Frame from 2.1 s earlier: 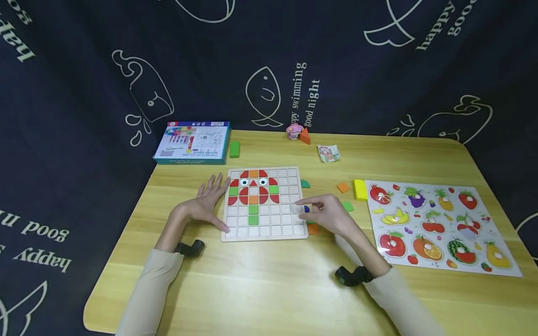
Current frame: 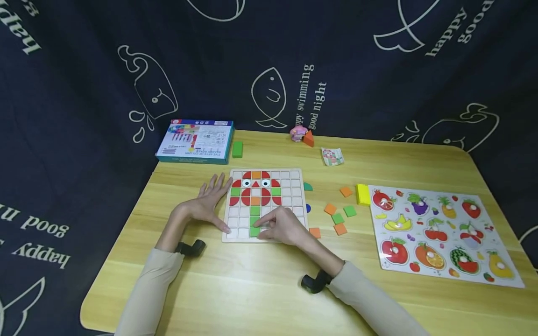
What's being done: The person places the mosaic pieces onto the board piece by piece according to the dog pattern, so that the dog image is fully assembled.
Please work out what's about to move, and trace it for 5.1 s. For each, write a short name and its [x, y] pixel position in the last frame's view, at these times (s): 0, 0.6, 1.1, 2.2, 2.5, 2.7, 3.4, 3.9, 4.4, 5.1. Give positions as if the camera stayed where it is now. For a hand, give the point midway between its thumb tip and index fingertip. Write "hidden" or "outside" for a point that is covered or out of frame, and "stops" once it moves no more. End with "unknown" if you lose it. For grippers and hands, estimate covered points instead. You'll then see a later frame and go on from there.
orange square tile: [330, 209] [330, 209] [330, 209] [284, 207] [269, 209] stops
orange square tile: [346, 191] [346, 191] [346, 191] [346, 191] [346, 191] [346, 191] [346, 191] [341, 194] [325, 196] [281, 209]
right hand: [259, 233] [258, 235] [329, 207] [291, 208] [274, 210] [273, 210] [338, 191] [345, 195] [328, 200] [287, 210]

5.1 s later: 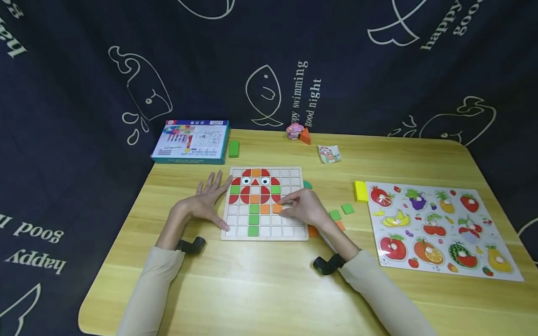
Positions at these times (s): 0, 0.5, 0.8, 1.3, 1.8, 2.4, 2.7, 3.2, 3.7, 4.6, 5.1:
orange square tile: [340, 226] [340, 226] [340, 226] [340, 226] [335, 225] [298, 216] [267, 219] stops
orange square tile: [313, 231] [313, 231] [313, 231] [313, 231] [313, 231] [313, 231] [313, 231] [313, 231] [313, 231] [305, 220] [277, 218]
right hand: [283, 209] [281, 210] [279, 210] [331, 215] [339, 226] [304, 218] [274, 223] [269, 223] [292, 209] [309, 222] [282, 220]

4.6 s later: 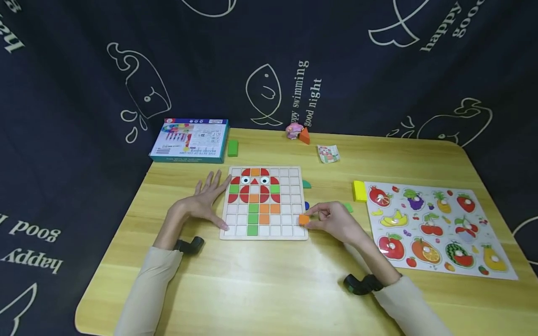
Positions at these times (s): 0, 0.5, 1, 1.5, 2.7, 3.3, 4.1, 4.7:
orange square tile: [304, 219] [276, 218] stops
teal quarter-circle tile: [307, 185] [307, 185] [307, 185] [307, 185] [307, 184] [307, 188] [286, 208] [286, 208]
right hand: [309, 221] [282, 220] [280, 221] [304, 206] [310, 184] [310, 191] [290, 210] [319, 210]

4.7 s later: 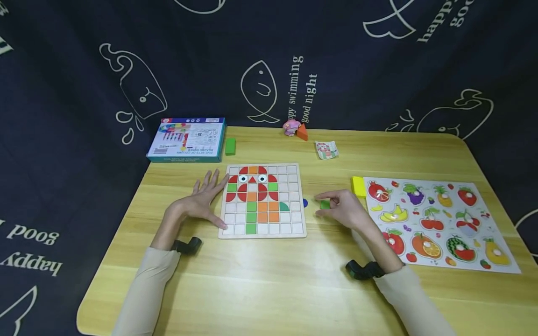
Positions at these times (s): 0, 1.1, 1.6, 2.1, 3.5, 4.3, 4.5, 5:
green square tile: [324, 204] [320, 205] [286, 217] stops
green square tile: [345, 204] [345, 204] [345, 204] [345, 204] [345, 204] [315, 211] [290, 223] [285, 227]
right hand: [317, 207] [325, 209] [294, 220] [292, 220] [342, 201] [322, 214] [300, 225] [291, 229]

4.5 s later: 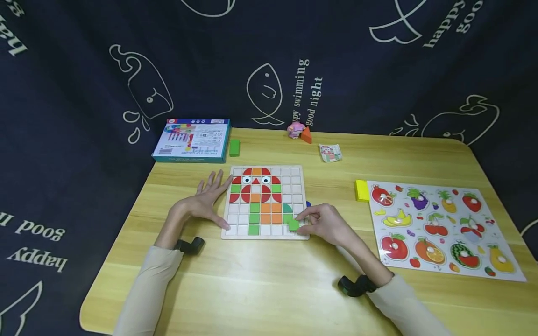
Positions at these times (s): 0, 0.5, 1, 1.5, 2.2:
right hand: [303, 227] [294, 231] [313, 207] [313, 206] unknown

